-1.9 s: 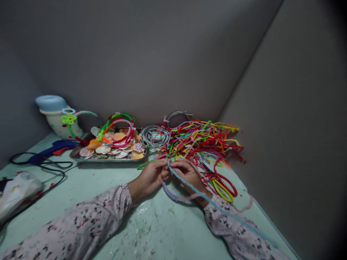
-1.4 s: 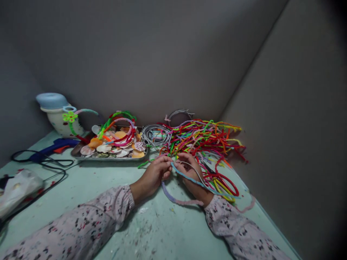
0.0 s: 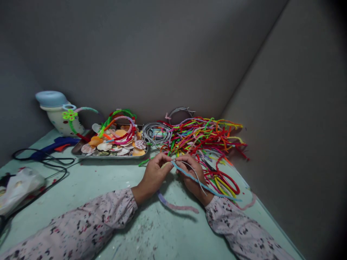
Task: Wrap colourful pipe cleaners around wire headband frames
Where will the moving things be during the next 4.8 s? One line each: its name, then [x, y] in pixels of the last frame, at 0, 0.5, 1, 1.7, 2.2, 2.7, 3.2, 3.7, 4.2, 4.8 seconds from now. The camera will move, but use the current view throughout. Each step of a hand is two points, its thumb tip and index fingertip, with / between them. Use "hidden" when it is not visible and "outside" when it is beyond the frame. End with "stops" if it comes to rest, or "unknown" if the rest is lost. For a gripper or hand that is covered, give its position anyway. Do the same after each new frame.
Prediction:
light blue pipe cleaner: [202, 186] [201, 181] [201, 181] [202, 181] [200, 178] [196, 172] [201, 156] [200, 160] [202, 156] [203, 161]
right hand: [178, 162]/[175, 162] [177, 164]/[175, 162] [178, 163]/[175, 163] [175, 165]/[176, 164] [177, 163]/[177, 168] [177, 165]/[176, 154] [178, 165]/[185, 146] [178, 163]/[178, 159] [177, 162]/[176, 163] [176, 163]/[173, 163]

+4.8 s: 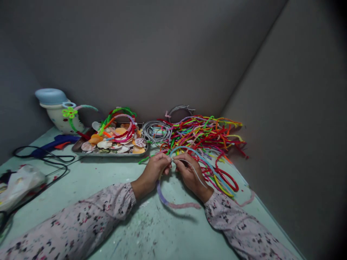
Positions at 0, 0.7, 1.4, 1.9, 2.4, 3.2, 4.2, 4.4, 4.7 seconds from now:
wire headband partly wrapped in pastel pipe cleaners: [159, 184] [161, 179] [161, 179] [161, 179] [162, 177] [160, 174] [164, 175] [164, 176] [164, 183]
light blue pipe cleaner: [203, 158] [204, 161] [207, 164] [211, 165] [208, 164] [209, 166] [211, 162] [211, 161] [211, 159]
left hand: [172, 160]/[170, 163] [173, 158]/[172, 163] [173, 161]/[171, 167] [172, 163]/[171, 166] [172, 159]/[174, 165] [171, 157]/[171, 162] [173, 158]/[172, 160] [173, 160]/[173, 156] [174, 160]/[174, 156]
right hand: [175, 161]/[173, 161] [177, 160]/[174, 161] [176, 162]/[172, 161] [175, 164]/[172, 163] [177, 161]/[174, 160] [179, 159]/[176, 159] [182, 156]/[179, 160] stops

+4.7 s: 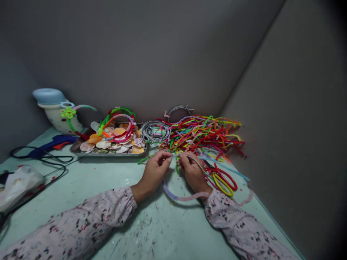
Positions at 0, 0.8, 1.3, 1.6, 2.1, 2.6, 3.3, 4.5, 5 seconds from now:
wire headband partly wrapped in pastel pipe cleaners: [164, 183] [162, 186] [163, 186] [162, 186] [164, 186] [164, 186] [164, 182] [160, 176] [160, 176]
light blue pipe cleaner: [210, 159] [209, 151] [210, 159] [210, 156] [209, 154] [208, 149] [206, 147] [205, 146] [187, 142]
left hand: [173, 161]/[173, 157] [171, 159]/[173, 158] [171, 159]/[173, 158] [171, 159]/[174, 158] [171, 159]/[173, 158] [171, 160]/[174, 161] [174, 159]/[172, 165] [169, 156]/[168, 160] [170, 156]/[168, 158]
right hand: [181, 155]/[179, 159] [181, 156]/[177, 159] [181, 156]/[177, 159] [180, 156]/[176, 159] [180, 155]/[177, 159] [180, 155]/[176, 159] [180, 155]/[177, 159] [175, 159]/[175, 164] [173, 160]/[174, 157]

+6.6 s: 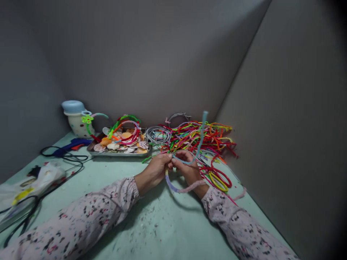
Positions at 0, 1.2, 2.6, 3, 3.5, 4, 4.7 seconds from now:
wire headband partly wrapped in pastel pipe cleaners: [166, 174] [164, 197] [163, 199] [164, 198] [162, 195] [162, 193] [164, 192]
light blue pipe cleaner: [198, 150] [202, 165] [207, 175] [204, 172] [201, 167] [176, 164] [189, 161]
left hand: [175, 156]/[173, 159] [171, 177]/[171, 180] [171, 179]/[171, 182] [172, 180]/[171, 183] [163, 173]/[164, 177] [166, 175]/[166, 176] [170, 180]/[169, 181]
right hand: [174, 159]/[176, 155] [168, 182]/[172, 179] [171, 185]/[173, 185] [172, 185]/[170, 187] [174, 186]/[173, 188] [170, 192]/[168, 179] [173, 182]/[172, 184]

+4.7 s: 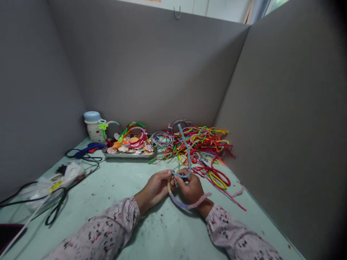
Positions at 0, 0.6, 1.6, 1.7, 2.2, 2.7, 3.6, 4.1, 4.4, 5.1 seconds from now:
wire headband partly wrapped in pastel pipe cleaners: [169, 185] [169, 186] [168, 174] [169, 173] [171, 172] [170, 170] [175, 170] [174, 167] [175, 173] [174, 174]
light blue pipe cleaner: [189, 159] [187, 155] [177, 145] [187, 144] [190, 146] [189, 150] [196, 174] [202, 182] [208, 192] [199, 187]
left hand: [174, 174]/[173, 175] [175, 174]/[174, 175] [169, 165]/[168, 165] [171, 166]/[171, 166] [174, 168]/[173, 171] [173, 170]/[172, 173] [174, 175]/[177, 172] [170, 171]/[173, 170] [174, 175]/[175, 176] [173, 175]/[176, 177]
right hand: [176, 176]/[175, 178] [176, 176]/[176, 177] [174, 178]/[176, 175] [172, 178]/[175, 175] [173, 179]/[172, 176] [174, 178]/[173, 176] [178, 175]/[178, 176] [181, 175]/[179, 170] [179, 176]/[176, 172] [178, 177]/[175, 175]

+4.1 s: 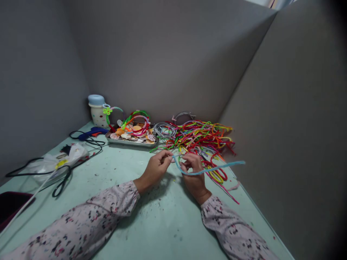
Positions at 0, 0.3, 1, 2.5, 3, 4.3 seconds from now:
wire headband partly wrapped in pastel pipe cleaners: [176, 155] [177, 161] [176, 162] [172, 165] [173, 166] [173, 168]
light blue pipe cleaner: [203, 171] [208, 180] [200, 176] [191, 155] [185, 156] [181, 156]
left hand: [173, 158]/[175, 158] [176, 162]/[177, 164] [175, 163]/[178, 164] [172, 165]/[173, 168] [173, 166]/[174, 168] [175, 170]/[174, 171]
right hand: [183, 164]/[182, 159] [181, 165]/[178, 160] [180, 165]/[177, 163] [176, 166]/[178, 169] [178, 165]/[180, 170] [179, 166]/[180, 172]

